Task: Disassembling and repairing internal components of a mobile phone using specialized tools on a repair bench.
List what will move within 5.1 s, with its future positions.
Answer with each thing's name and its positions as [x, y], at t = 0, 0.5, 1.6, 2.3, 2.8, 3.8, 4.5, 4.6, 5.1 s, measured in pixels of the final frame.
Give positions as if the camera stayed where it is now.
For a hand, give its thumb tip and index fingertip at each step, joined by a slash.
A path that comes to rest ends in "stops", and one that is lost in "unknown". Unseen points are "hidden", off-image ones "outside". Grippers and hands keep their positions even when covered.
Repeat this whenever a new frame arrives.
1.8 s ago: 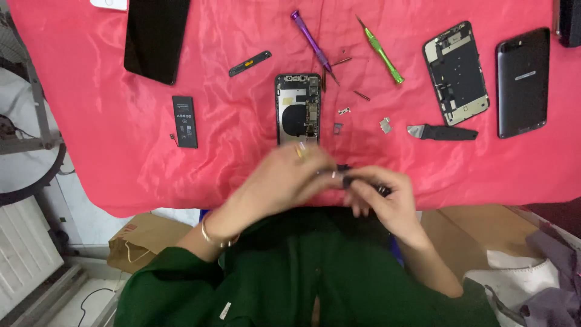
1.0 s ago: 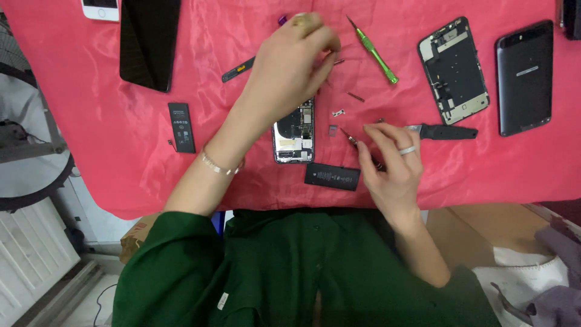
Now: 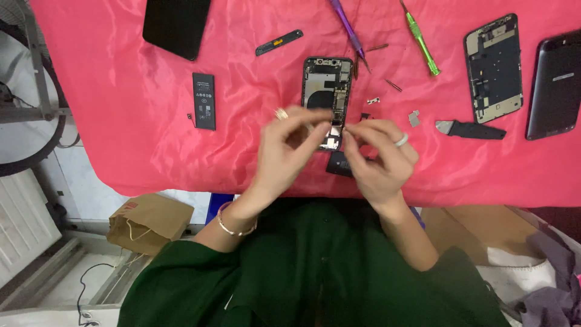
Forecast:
opened phone chassis: [325, 100] [335, 103] [378, 249] [412, 283] [419, 280] [401, 255] [408, 243] [405, 241] [402, 228]
left hand: [330, 127]/[332, 116] [318, 87]/[319, 65] [357, 230]/[377, 174] [399, 283]/[408, 212] [412, 299]/[415, 207] [380, 245]/[381, 185] [392, 242]/[400, 230] [390, 237]/[397, 228] [381, 221]/[379, 218]
right hand: [346, 125]/[348, 125] [380, 150]/[387, 150] [421, 197]/[432, 193] [441, 213]/[446, 202] [461, 199]/[459, 189] [466, 237]/[476, 224] [400, 236]/[411, 239] [399, 235]/[408, 236] [394, 219]/[405, 218]

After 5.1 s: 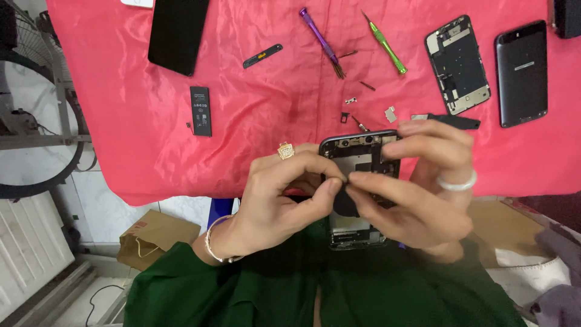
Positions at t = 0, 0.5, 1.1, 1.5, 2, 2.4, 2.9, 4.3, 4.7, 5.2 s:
opened phone chassis: [360, 189] [363, 203] [364, 212] [360, 211] [364, 215] [363, 222] [368, 222] [285, 137] [310, 142] [310, 152]
left hand: [338, 181]/[337, 180] [332, 175]/[337, 177] [349, 189]/[345, 189] [347, 192]/[350, 185] [345, 192]/[340, 136] [351, 199]/[354, 153] [351, 204]/[347, 160] [270, 120]/[262, 91] [303, 139]/[294, 105] [304, 146]/[297, 113]
right hand: [349, 179]/[357, 175] [388, 176]/[407, 136] [363, 198]/[356, 185] [360, 189]/[360, 184] [376, 168]/[382, 160] [384, 175]/[390, 167] [389, 179]/[394, 175] [351, 107]/[346, 104] [317, 115]/[315, 111] [319, 120]/[317, 122]

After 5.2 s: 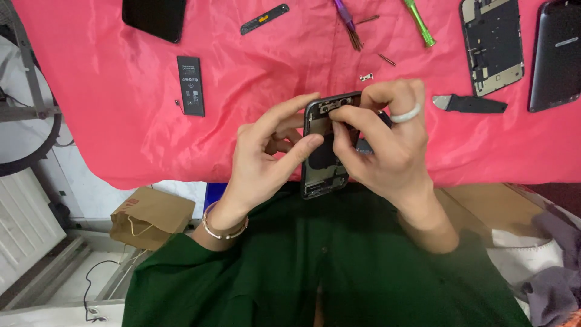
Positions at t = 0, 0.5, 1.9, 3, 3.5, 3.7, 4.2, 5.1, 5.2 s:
opened phone chassis: [327, 145] [329, 150] [332, 158] [335, 152] [337, 151] [315, 131] [282, 93] [313, 163] [314, 167]
black screwdriver handle: [385, 118] [385, 118] [385, 118] [385, 118] [385, 118] [385, 118] [400, 124] [411, 176] [411, 178]
thin screwdriver bit: [387, 112] [387, 112] [387, 112] [387, 112] [387, 112] [387, 112] [382, 99] [372, 172] [374, 173]
left hand: [320, 138]/[313, 98] [320, 142]/[314, 104] [320, 142]/[316, 105] [323, 137]/[318, 97] [325, 137]/[320, 99] [296, 115]/[287, 81] [240, 70]/[296, 58] [269, 147]/[325, 107] [270, 158]/[323, 110]
right hand: [341, 109]/[338, 111] [349, 121]/[343, 121] [350, 127]/[346, 112] [340, 114]/[347, 100] [345, 116]/[342, 110] [394, 96]/[405, 72] [397, 127]/[402, 118] [405, 184]/[394, 160] [399, 183]/[394, 162]

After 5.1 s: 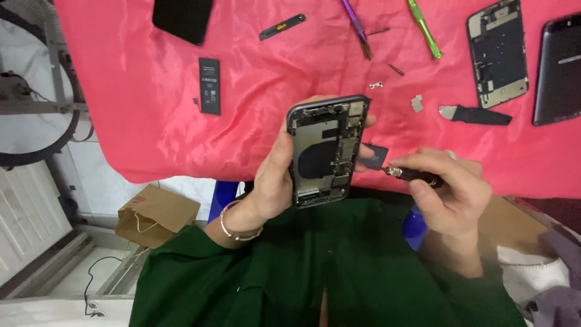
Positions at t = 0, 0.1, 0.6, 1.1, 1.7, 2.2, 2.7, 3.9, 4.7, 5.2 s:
opened phone chassis: [325, 152] [327, 154] [335, 160] [336, 156] [333, 145] [332, 138] [332, 139] [298, 100] [308, 92] [308, 92]
black screwdriver handle: [416, 176] [416, 178] [367, 176] [371, 178] [366, 178] [366, 177] [366, 174] [446, 145] [415, 176] [399, 167]
thin screwdriver bit: [379, 168] [381, 169] [327, 150] [333, 150] [334, 153] [336, 152] [337, 151] [391, 123] [370, 148] [360, 160]
left hand: [287, 133]/[338, 102] [287, 143]/[336, 105] [295, 172]/[336, 121] [297, 174]/[336, 119] [307, 182]/[330, 119] [309, 182]/[328, 116] [309, 182]/[328, 118] [274, 77]/[278, 53] [387, 196]/[394, 180] [388, 184]/[386, 150]
right hand: [410, 181]/[400, 160] [404, 181]/[400, 161] [366, 181]/[368, 155] [374, 182]/[376, 155] [372, 191]/[371, 161] [372, 190]/[372, 161] [377, 188]/[373, 157] [429, 138]/[424, 119] [399, 185]/[388, 177] [389, 166]/[382, 156]

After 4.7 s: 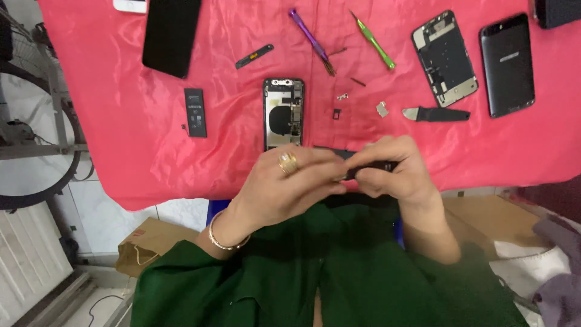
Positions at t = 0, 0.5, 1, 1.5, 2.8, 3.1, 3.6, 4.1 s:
black screwdriver handle: [372, 167] [367, 164] [377, 141] [409, 122] [405, 127] [393, 141] [396, 155] [396, 176]
thin screwdriver bit: [332, 151] [327, 165] [339, 143] hidden [344, 90] stops
thin screwdriver bit: [338, 51] [338, 51] [338, 51] [338, 51] [357, 108] [351, 135] [386, 158] [402, 160]
left hand: [345, 185]/[348, 169] [354, 180]/[349, 150] [358, 138]/[356, 133] [339, 97]/[330, 93] [361, 105]/[360, 90] [347, 132]/[350, 115] [390, 163]/[391, 145] [410, 169]/[396, 162]
right hand: [358, 177]/[349, 171] [356, 165]/[349, 157] [368, 141]/[363, 135] [408, 117]/[399, 118] [402, 130]/[388, 116] [390, 146]/[379, 127] [400, 154]/[372, 153] [411, 162]/[377, 167]

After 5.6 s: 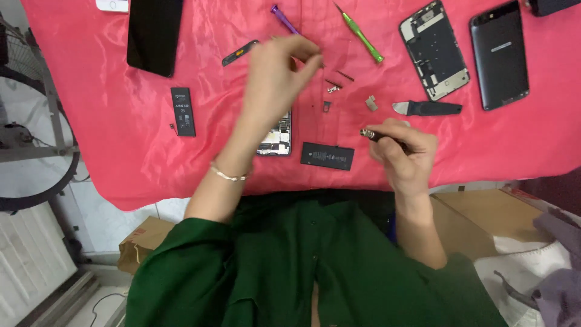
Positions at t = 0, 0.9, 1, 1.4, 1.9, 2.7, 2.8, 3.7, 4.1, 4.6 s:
black screwdriver handle: [383, 140] [373, 126] [371, 126] [371, 124] [371, 106] [383, 135] [383, 136] [369, 175] [351, 218] [347, 209]
thin screwdriver bit: hidden [315, 52] [315, 53] [311, 53] [345, 99] hidden hidden [339, 168] [319, 213] [305, 200]
left hand: [317, 57]/[320, 57] [305, 39]/[305, 39] [305, 40]/[303, 40] [303, 47]/[300, 45] [327, 93]/[333, 92] [365, 155]/[370, 140] [368, 157]/[374, 142] [330, 172]/[331, 166] [313, 229]/[319, 228] [310, 217]/[310, 204]
right hand: [379, 137]/[370, 127] [365, 123]/[362, 117] [364, 124]/[361, 117] [363, 122]/[362, 116] [353, 114]/[350, 100] [372, 148]/[367, 155] [372, 151]/[367, 155] [348, 174]/[355, 151] [353, 215]/[336, 223] [328, 210]/[325, 198]

